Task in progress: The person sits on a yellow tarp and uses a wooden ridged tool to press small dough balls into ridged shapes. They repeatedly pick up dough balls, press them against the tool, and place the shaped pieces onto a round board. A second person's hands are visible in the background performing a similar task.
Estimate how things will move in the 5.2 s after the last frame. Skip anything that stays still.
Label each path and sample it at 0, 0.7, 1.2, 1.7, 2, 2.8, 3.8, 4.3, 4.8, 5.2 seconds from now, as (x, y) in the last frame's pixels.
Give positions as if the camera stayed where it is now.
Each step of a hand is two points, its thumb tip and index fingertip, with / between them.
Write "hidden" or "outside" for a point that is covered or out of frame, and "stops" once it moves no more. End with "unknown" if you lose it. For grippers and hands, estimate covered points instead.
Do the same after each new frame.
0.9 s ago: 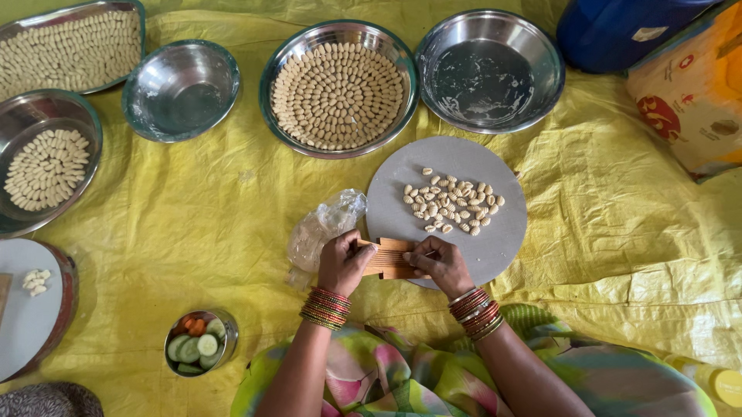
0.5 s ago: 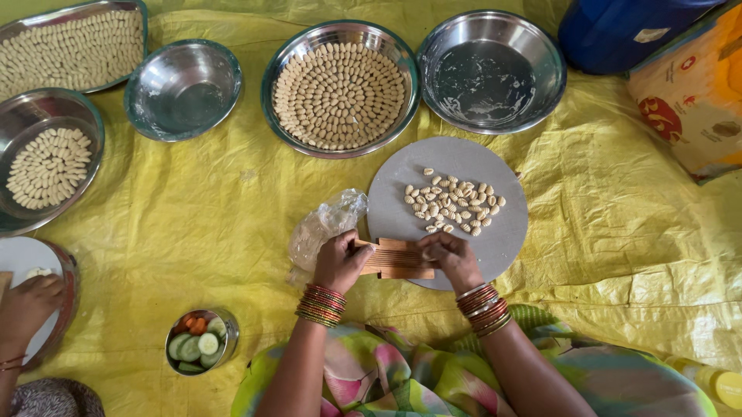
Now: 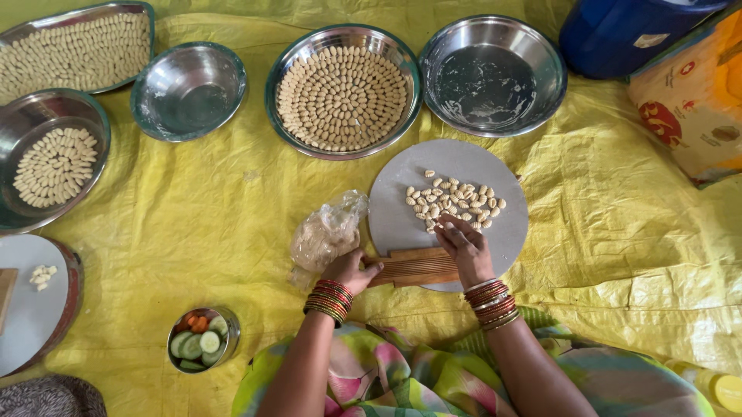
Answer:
ridged wooden paddle: (412, 268) (417, 267) (417, 267) (417, 267) (417, 267) (417, 267) (417, 267) (404, 268) (394, 250) (388, 252)
small dough ball: hidden hidden hidden hidden (429, 234) (428, 244) (430, 238) (421, 250) (411, 253) (404, 260)
left hand: (383, 266)/(362, 257) (397, 249)/(402, 224) (406, 248)/(404, 230) (395, 252)/(380, 210) (361, 228)/(361, 237) (380, 240)/(367, 219) (371, 253)/(357, 253) (390, 258)/(378, 275) (392, 242)/(385, 260) (393, 244)/(388, 264)
right hand: (451, 226)/(446, 216) (401, 273)/(399, 260) (402, 264)/(407, 261) (450, 227)/(453, 220) (445, 236)/(438, 232) (429, 244)/(422, 240) (428, 239)/(423, 244) (425, 250)/(421, 242) (415, 253)/(407, 247) (407, 261)/(404, 255)

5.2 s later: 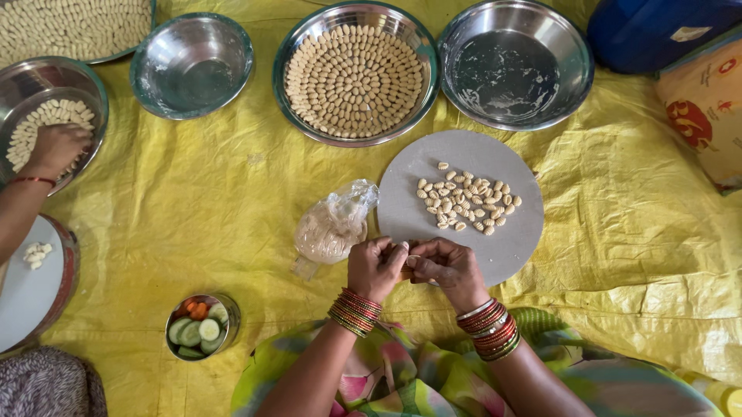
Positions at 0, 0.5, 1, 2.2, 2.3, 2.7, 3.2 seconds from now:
ridged wooden paddle: (407, 264) (407, 261) (410, 261) (418, 259) (419, 259) (419, 265) (425, 276)
small dough ball: (413, 259) (414, 258) (420, 258) (429, 253) (430, 253) (426, 259) hidden
left hand: (403, 244)/(396, 264) (398, 243)/(388, 262) (398, 242)/(389, 261) (390, 235)/(383, 253) (391, 237)/(380, 256) (393, 242)/(378, 259) (392, 251)/(374, 268)
right hand: (416, 261)/(413, 255) (422, 259)/(419, 254) (429, 256)/(426, 252) (443, 254)/(438, 249) (445, 247)/(440, 245) (425, 261)/(433, 253) (483, 243)/(484, 237)

